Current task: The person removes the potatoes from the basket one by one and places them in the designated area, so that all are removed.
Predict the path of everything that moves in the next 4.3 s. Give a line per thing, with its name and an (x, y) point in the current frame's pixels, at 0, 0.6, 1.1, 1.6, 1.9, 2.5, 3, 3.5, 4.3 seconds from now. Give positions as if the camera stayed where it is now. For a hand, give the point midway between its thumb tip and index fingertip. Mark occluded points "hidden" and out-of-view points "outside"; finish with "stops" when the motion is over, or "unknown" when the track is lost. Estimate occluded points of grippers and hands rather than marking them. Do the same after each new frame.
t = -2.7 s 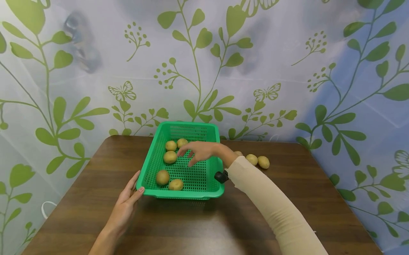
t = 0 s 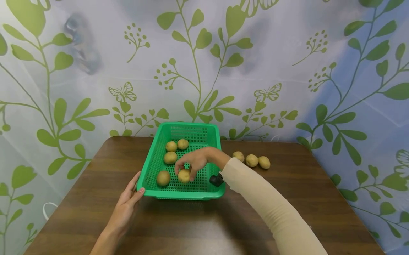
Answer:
yellow oval potato: (184, 176) (190, 168) (196, 164) (203, 161) (207, 160) (218, 156) (230, 153) (241, 150) (256, 152)
right hand: (186, 179) (192, 171) (197, 168) (204, 165) (208, 163) (219, 159) (232, 155) (242, 151) (257, 152)

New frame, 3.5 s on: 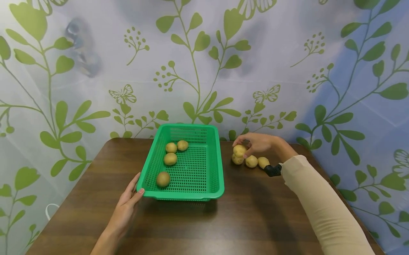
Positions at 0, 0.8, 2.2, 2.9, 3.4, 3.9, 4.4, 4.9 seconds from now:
yellow oval potato: (240, 151) (255, 153) (276, 163) stops
right hand: (241, 152) (257, 153) (278, 164) (279, 164) (281, 162) (274, 157) (267, 155) (255, 153)

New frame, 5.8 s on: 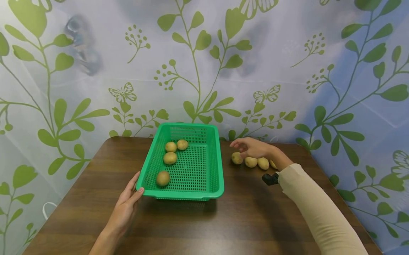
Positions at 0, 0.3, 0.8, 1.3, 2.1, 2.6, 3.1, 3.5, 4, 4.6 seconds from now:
brownish round potato: (162, 178) (162, 178) (162, 178) (162, 178) (162, 178) (162, 178) (162, 178) (162, 178) (165, 179) (169, 174)
right hand: (237, 151) (230, 150) (217, 150) (205, 152) (184, 156) (168, 162) (162, 171) (161, 177) (165, 182) (170, 178)

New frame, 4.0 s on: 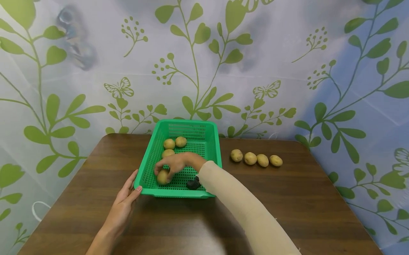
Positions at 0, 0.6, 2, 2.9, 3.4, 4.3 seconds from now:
brownish round potato: (164, 177) (168, 172) (195, 157) (210, 155) (223, 153) (237, 166)
right hand: (164, 180) (169, 176) (195, 160) (210, 158) (223, 157) (238, 169)

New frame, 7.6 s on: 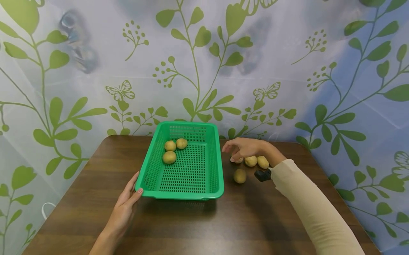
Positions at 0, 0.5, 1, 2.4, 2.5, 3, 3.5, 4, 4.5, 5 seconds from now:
plump yellow potato: (169, 157) (169, 157) (169, 157) (169, 157) (169, 157) (169, 157) (170, 161) (174, 161) (175, 159) (181, 155)
right hand: (229, 156) (219, 153) (208, 153) (176, 156) (176, 156) (171, 157) (170, 166) (173, 164) (174, 162) (179, 158)

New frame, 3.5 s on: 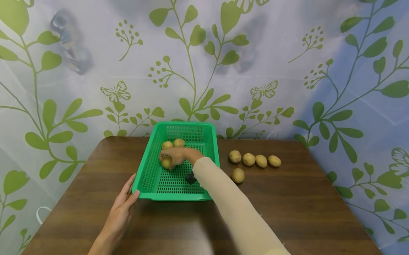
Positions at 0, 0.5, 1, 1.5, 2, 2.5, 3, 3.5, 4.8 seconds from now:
plump yellow potato: (167, 162) (171, 162) (171, 160) (177, 156) (186, 153) (195, 152) (202, 152) (214, 151) (239, 160)
right hand: (167, 167) (170, 165) (171, 163) (176, 159) (184, 157) (193, 156) (201, 155) (212, 152) (239, 161)

